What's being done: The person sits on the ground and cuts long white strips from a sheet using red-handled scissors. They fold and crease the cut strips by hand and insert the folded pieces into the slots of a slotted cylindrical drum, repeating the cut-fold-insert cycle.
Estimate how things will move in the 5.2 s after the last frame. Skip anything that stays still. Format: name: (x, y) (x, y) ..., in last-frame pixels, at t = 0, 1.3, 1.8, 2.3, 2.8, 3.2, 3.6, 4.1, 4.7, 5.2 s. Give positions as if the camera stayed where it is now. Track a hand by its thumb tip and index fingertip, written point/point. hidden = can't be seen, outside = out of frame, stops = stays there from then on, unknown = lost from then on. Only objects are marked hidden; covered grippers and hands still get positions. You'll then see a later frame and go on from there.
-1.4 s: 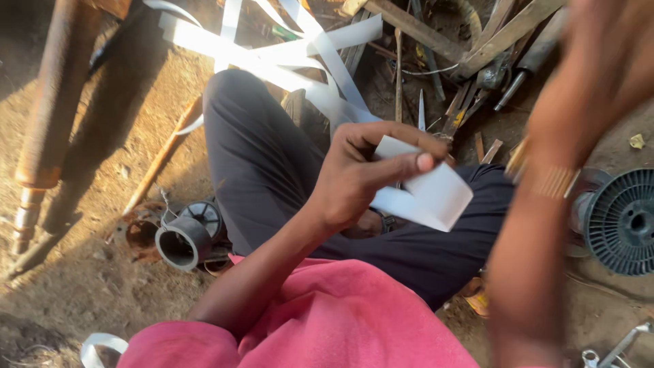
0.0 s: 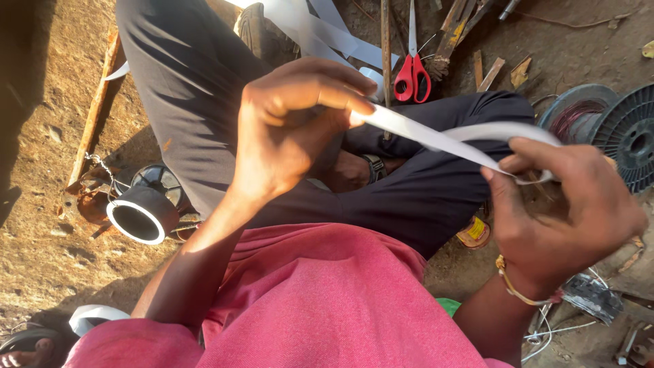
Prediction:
white strip with folded end: (475, 148) (423, 141) (425, 168) (424, 203) (449, 245) (451, 246) (460, 229) (491, 188) (507, 38) (470, 77)
left hand: (348, 112)/(362, 107) (408, 131)/(413, 105) (429, 122)/(433, 97) (428, 117)/(437, 101) (437, 121)/(446, 105) (446, 125)/(449, 111) (455, 123)/(456, 104) outside outside outside
right hand: (497, 161)/(522, 147) (409, 139)/(437, 110) (434, 127)/(449, 113) (428, 159)/(457, 124) (446, 142)/(463, 123) (449, 141)/(466, 123) (453, 134)/(467, 123) outside outside outside

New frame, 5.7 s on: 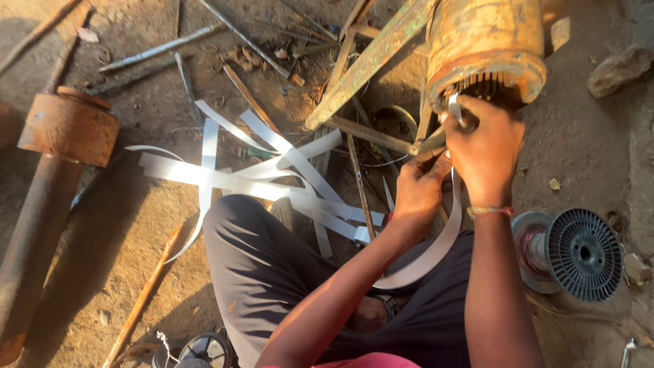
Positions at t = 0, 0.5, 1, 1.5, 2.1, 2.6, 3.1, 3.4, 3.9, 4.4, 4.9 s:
white strip with folded end: (452, 225) (449, 206) (446, 195) (442, 203) (447, 206) (437, 202) (448, 192) (448, 188) (441, 181) (442, 189) (450, 138)
left hand: (449, 153)/(454, 152) (446, 148)/(454, 151) (443, 147)/(447, 158) (442, 149)/(450, 160) (439, 159)/(444, 167) (334, 173)/(324, 185) (343, 175)/(333, 188) (344, 176)/(334, 189) (341, 181)/(331, 191) (338, 186)/(329, 194) (337, 189)/(329, 195)
right hand: (452, 115)/(457, 100) (452, 113)/(458, 99) (444, 110)/(458, 106) (448, 117)/(456, 113) (448, 129)/(449, 134) (447, 136)/(458, 139) (448, 107)/(453, 110) (442, 132)/(454, 140) (442, 108)/(449, 112) (446, 123)/(449, 131) (444, 140)/(453, 149)

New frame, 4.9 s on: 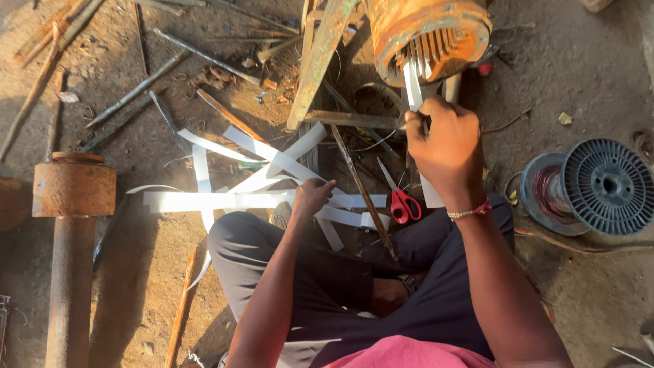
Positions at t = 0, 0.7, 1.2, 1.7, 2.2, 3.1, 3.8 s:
white strip with folded end: (416, 107) (412, 89) (411, 68) (411, 81) (405, 68) (413, 74) (410, 84)
right hand: (410, 111)/(422, 117) (407, 108)/(422, 115) (412, 79)/(416, 81) (413, 103)/(418, 110) (409, 77)/(410, 79) (422, 90)/(427, 77) (423, 89)/(421, 85)

